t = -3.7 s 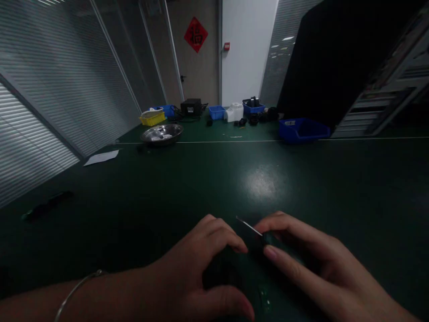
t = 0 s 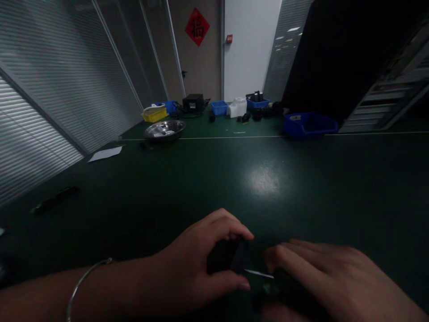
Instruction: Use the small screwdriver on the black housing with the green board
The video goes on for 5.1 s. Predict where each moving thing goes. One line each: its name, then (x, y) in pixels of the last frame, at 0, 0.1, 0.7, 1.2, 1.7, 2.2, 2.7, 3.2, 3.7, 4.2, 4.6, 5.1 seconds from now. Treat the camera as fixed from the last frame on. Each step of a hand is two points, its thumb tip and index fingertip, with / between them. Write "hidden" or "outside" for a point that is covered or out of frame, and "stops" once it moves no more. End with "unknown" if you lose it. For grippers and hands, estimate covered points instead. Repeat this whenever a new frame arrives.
small green-handled screwdriver: hidden (279, 281) (283, 276) (288, 270) (273, 275) (269, 263) (268, 269) (277, 228) (274, 235) (275, 236) (273, 236) (271, 246)
small black housing: (236, 255) (238, 255) (239, 244) (244, 258) (243, 267) (242, 259) (239, 249) (232, 233) (228, 233) (232, 234) (225, 224) (225, 225)
small green circuit board: (267, 290) (267, 290) (267, 290) (257, 265) (251, 274) (243, 259) (235, 246) (229, 234) (226, 235) (230, 234) (223, 222) (228, 225)
left hand: (253, 295)/(257, 245) (252, 292)/(257, 245) (251, 280)/(248, 234) outside/(249, 242) outside/(254, 251) (265, 292)/(264, 248) (251, 270)/(257, 241) (233, 238)/(246, 220) (234, 238)/(241, 225) (231, 225)/(243, 236) (235, 233)/(245, 225) (241, 243)/(237, 226)

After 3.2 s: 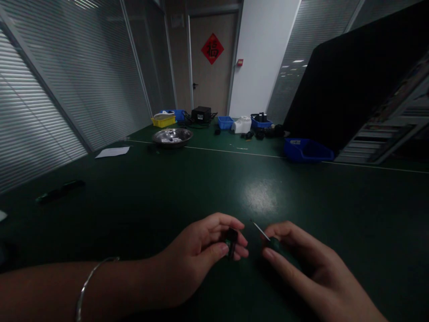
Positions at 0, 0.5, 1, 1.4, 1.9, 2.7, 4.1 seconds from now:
small green-handled screwdriver: (273, 243) (270, 249) (271, 250) (270, 249) (267, 258) (268, 262) (271, 256)
small black housing: (232, 242) (229, 242) (233, 243) (227, 233) (226, 234) (231, 242) (234, 237)
small green circuit board: (229, 244) (227, 244) (229, 244) (224, 232) (229, 235) (233, 242) (233, 236)
left hand: (233, 248)/(246, 232) (235, 247)/(242, 235) (232, 235)/(243, 246) (235, 243)/(245, 236) (241, 253)/(237, 236) (243, 260)/(243, 242) (236, 246)/(246, 234)
right hand: (265, 252)/(260, 246) (265, 257)/(256, 250) (264, 257)/(260, 255) (267, 262)/(254, 237) (262, 265)/(240, 240) (263, 269)/(241, 242) (270, 269)/(252, 244)

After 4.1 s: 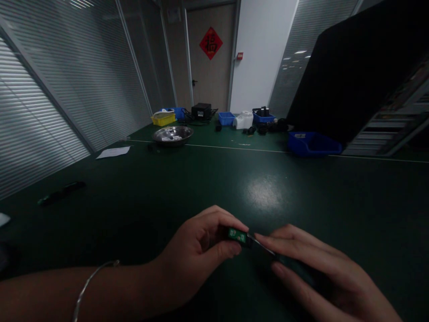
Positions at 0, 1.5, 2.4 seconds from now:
left hand: (240, 247)/(251, 234) (247, 250)/(249, 242) (263, 310)/(270, 287)
right hand: (278, 271)/(258, 245) (267, 264)/(249, 237) (276, 264)/(260, 241)

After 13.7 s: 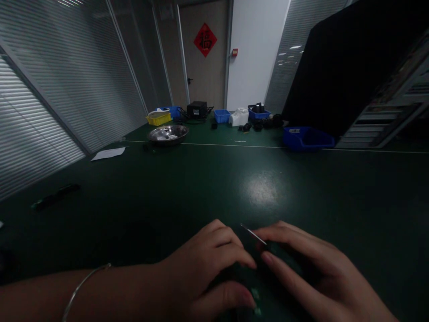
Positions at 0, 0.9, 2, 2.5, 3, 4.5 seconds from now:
small green-handled screwdriver: (271, 248) (270, 276) (284, 285) hidden hidden (287, 289)
small black housing: hidden (233, 243) (245, 275) (244, 274) (237, 247) (246, 269)
small green circuit board: (256, 301) (256, 301) (255, 280) hidden hidden hidden
left hand: (261, 310)/(264, 278) (245, 272)/(242, 232) outside/(251, 265) outside/(254, 267) (240, 261)/(251, 235) (239, 261)/(265, 275)
right hand: (256, 253)/(247, 242) (275, 304)/(254, 278) (261, 291)/(267, 289) unknown

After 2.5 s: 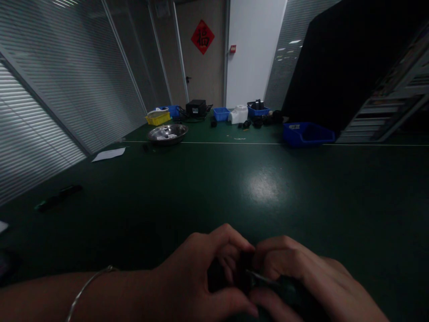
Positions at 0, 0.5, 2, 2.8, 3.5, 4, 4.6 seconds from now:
small green-handled screwdriver: hidden hidden (288, 284) (271, 254) (268, 255) (267, 258) (270, 254)
small black housing: (245, 270) (238, 244) (247, 265) (237, 247) (229, 230) (232, 238) (227, 232)
small green circuit board: hidden hidden hidden (238, 246) (229, 230) (231, 236) (229, 232)
left hand: outside/(255, 263) (241, 257)/(251, 232) (240, 258)/(265, 271) (247, 263)/(251, 247) (235, 243)/(242, 229) (241, 253)/(246, 235) (240, 249)/(245, 229)

